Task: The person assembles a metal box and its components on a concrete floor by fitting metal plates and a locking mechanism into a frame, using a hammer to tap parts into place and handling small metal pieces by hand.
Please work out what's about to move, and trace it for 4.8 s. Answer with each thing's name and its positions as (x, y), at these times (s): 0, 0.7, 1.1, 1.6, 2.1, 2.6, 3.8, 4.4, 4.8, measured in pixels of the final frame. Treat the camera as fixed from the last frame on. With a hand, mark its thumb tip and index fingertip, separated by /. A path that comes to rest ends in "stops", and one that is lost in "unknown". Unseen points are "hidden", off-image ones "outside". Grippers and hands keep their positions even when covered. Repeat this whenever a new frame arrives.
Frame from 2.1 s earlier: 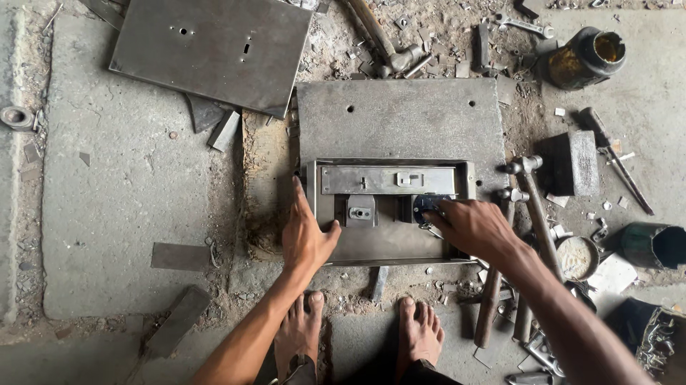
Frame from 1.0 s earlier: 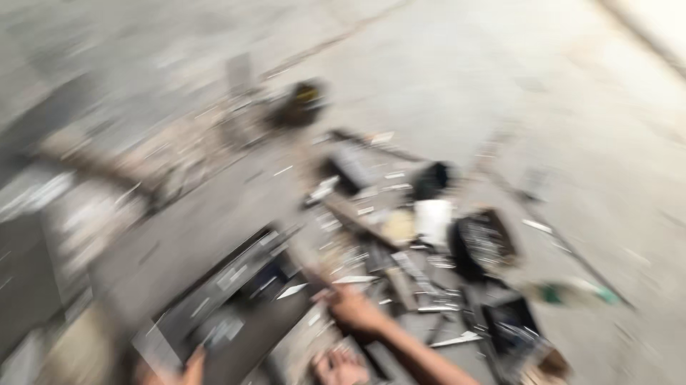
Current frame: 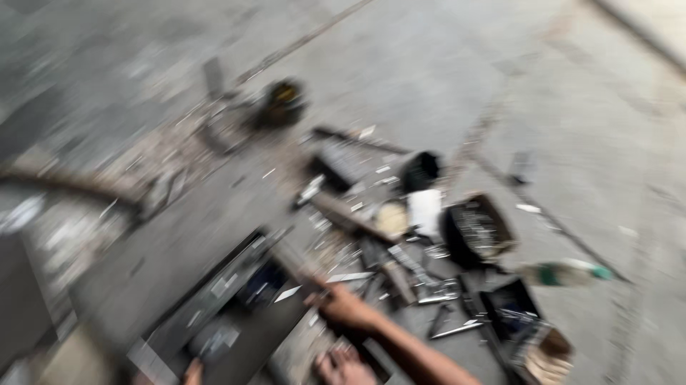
small ball-peen hammer with reddish-brown handle: (327, 299) (321, 299) (324, 298) (322, 301) (320, 301) (355, 272) (362, 277) stops
left hand: (203, 344)/(150, 349) (187, 369)/(129, 376) (183, 367)/(126, 374) (185, 369)/(129, 376) (186, 368)/(129, 376) (179, 365)/(123, 371) outside outside (154, 383)/outside
right hand: (307, 297)/(300, 271) (298, 297)/(294, 263) (302, 298)/(298, 265) (293, 303)/(284, 271) (289, 305)/(278, 270) (338, 278)/(326, 264) (238, 290)/(263, 289) (250, 279)/(269, 283) (257, 274)/(262, 273)

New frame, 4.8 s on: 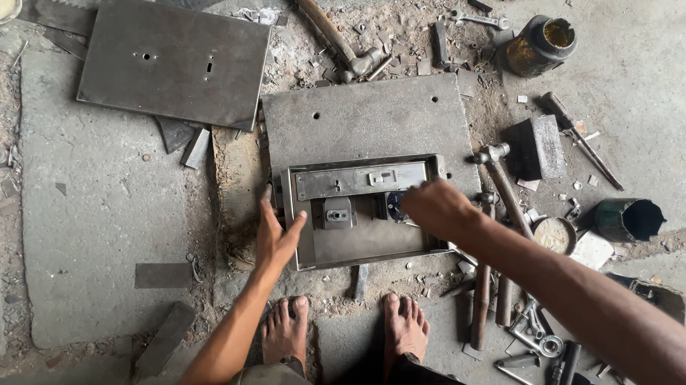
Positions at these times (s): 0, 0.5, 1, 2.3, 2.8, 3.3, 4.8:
left hand: (304, 215)/(266, 188) (292, 211)/(270, 199) (321, 234)/(273, 185) unknown
right hand: (419, 199)/(425, 201) (403, 199)/(424, 218) (406, 205)/(426, 217) (402, 214)/(405, 216) (414, 221)/(427, 224) (411, 217)/(412, 220) (415, 210)/(412, 205)

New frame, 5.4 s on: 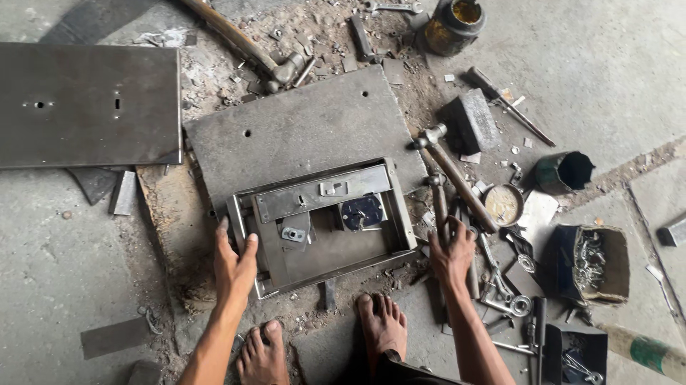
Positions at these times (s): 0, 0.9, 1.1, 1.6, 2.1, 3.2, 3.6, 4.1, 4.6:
open metal box frame with lock mechanism: (324, 227) (329, 230) (327, 229) (322, 229) (326, 231) (336, 217) stops
small metal key: (361, 218) hidden hidden (370, 220) (396, 212) (336, 354) hidden hidden hidden
left hand: (253, 237)/(223, 219) (275, 250)/(225, 214) (275, 251)/(224, 217) (273, 244)/(219, 216) (275, 242)/(219, 216) (336, 297)/(354, 314) (296, 345)/(288, 322) (288, 340)/(280, 334) (382, 277)/(382, 279)
right hand: (435, 235)/(453, 221) (292, 213)/(297, 173) (288, 213)/(296, 171) (361, 213)/(370, 211) (457, 214)/(441, 220) (389, 290)/(385, 280) (388, 320)/(382, 295) (385, 322)/(382, 294) (455, 366)/(454, 364)

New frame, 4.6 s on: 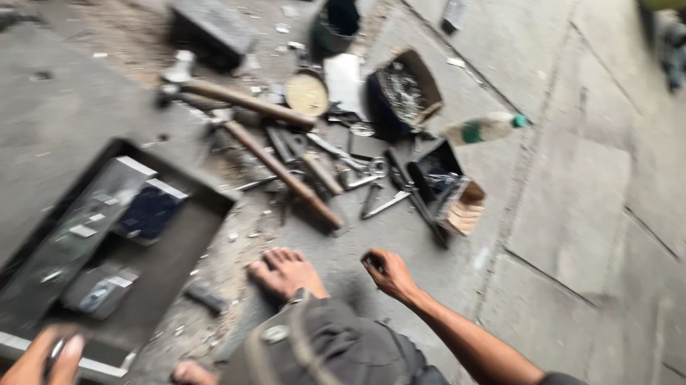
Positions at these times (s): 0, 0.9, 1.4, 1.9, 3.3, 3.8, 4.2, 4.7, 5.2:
chrome handle fittings with round base: (373, 171) (396, 160) (380, 177) (333, 218) (304, 204) (201, 168) (88, 297) (172, 318) (162, 333)
left hand: (246, 253)/(250, 253) (136, 283)/(143, 267) (311, 184)/(319, 186) (325, 195)/(334, 207) (301, 186)/(303, 190) (220, 165)/(214, 173) (98, 286)/(108, 283) (193, 299)/(200, 288) (141, 272)/(200, 277)
right hand: (368, 263)/(367, 260) (390, 163)/(397, 149) (369, 185)/(370, 180) (370, 169)/(369, 163) (329, 211)/(330, 199) (329, 270)/(320, 264) (314, 256)/(305, 246) (210, 278)/(195, 269) (185, 287)/(170, 279)

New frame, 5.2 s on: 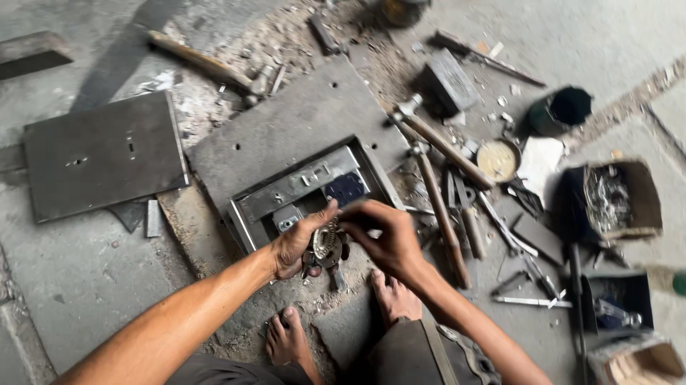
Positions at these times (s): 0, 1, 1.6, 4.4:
open metal box frame with lock mechanism: (316, 209) (265, 236) (222, 292) hidden
small ball-peen hammer with reddish-brown handle: (442, 216) (442, 216) (442, 216) (329, 155)
left hand: (329, 205)/(348, 234) (287, 282)/(293, 264) (278, 328)/(262, 307) (318, 261)/(310, 258)
right hand: (346, 229)/(341, 218) (323, 255)/(312, 255) (325, 255)/(313, 257) (326, 177)/(326, 152)

